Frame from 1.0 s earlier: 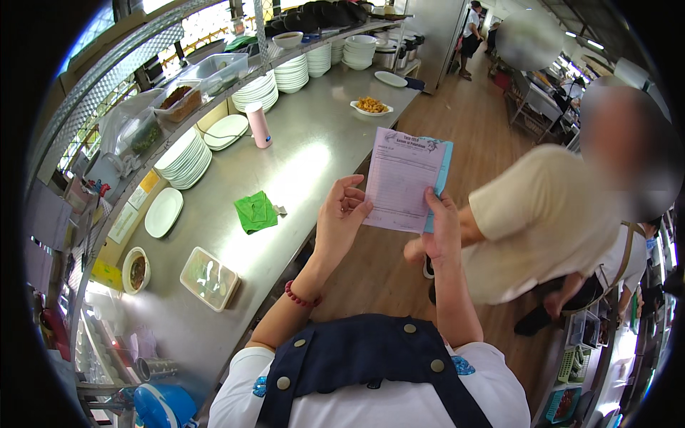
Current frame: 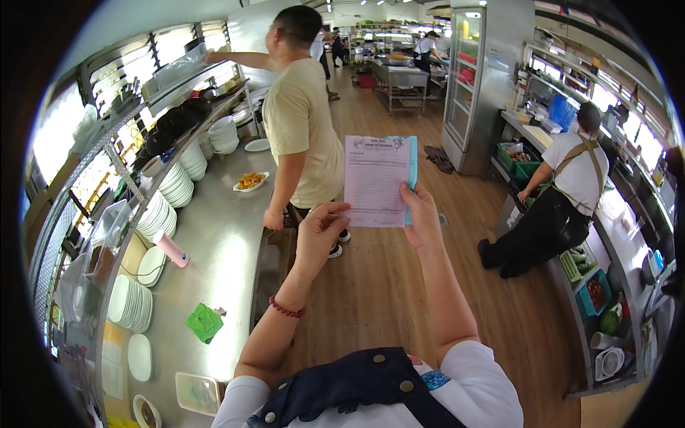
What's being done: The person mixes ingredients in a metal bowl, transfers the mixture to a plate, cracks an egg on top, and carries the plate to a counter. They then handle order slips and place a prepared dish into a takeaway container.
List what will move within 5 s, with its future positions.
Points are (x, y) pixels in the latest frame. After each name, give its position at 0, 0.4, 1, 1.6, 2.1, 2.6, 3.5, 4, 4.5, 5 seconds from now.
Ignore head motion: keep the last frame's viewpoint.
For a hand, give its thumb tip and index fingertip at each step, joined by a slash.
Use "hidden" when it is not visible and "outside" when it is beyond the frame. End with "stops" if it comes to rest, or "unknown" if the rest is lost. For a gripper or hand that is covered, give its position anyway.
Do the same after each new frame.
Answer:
pink order slip: (377, 182) (410, 176) (419, 177) (416, 179) (408, 181) (402, 184) (302, 193) (63, 353) hidden hidden
blue order slip: (412, 171) (447, 164) (454, 170) (452, 171) (447, 172) (442, 174) (340, 178) (186, 282) (203, 263) (286, 172)
left hand: (344, 219)/(346, 208) (332, 240)/(335, 231) (333, 256)/(336, 247) (340, 254)/(344, 244) (336, 258)/(340, 248) (364, 219)/(354, 198) (283, 226)/(279, 202) unknown
right hand: (404, 181)/(394, 177) (437, 179)/(426, 174) (444, 183)/(435, 177) (442, 183)/(433, 176) (435, 186)/(426, 179) (431, 188)/(421, 180) (337, 209)/(331, 196) (193, 269)/(190, 271) (214, 255)/(211, 258) (295, 168)/(292, 170)

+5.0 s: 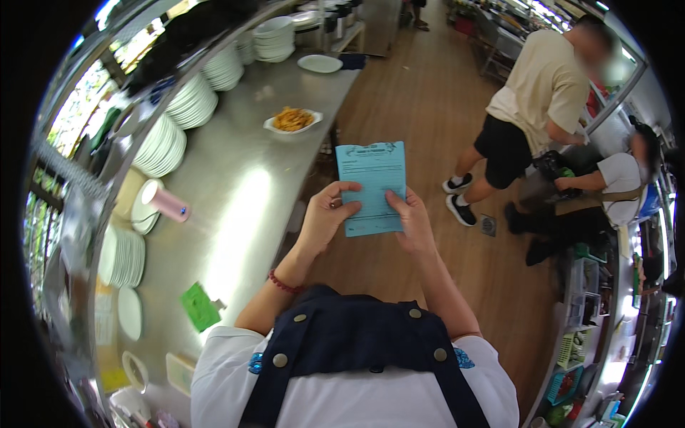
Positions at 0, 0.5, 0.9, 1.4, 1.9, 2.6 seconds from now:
blue order slip: (372, 188) (423, 55) (442, 27) (435, 6) (449, 2) (463, 5)
left hand: (358, 205)/(359, 189) (414, 58)/(415, 45) (434, 26)/(437, 20) (430, 6)/(432, 3) (446, 1)/outside (463, 5)/(464, 4)
right hand: (391, 190)/(382, 185) (475, 91)/(469, 93) (475, 55)/(470, 57) (445, 12)/(443, 13) (454, 18)/(453, 19) (446, 11)/(447, 13)

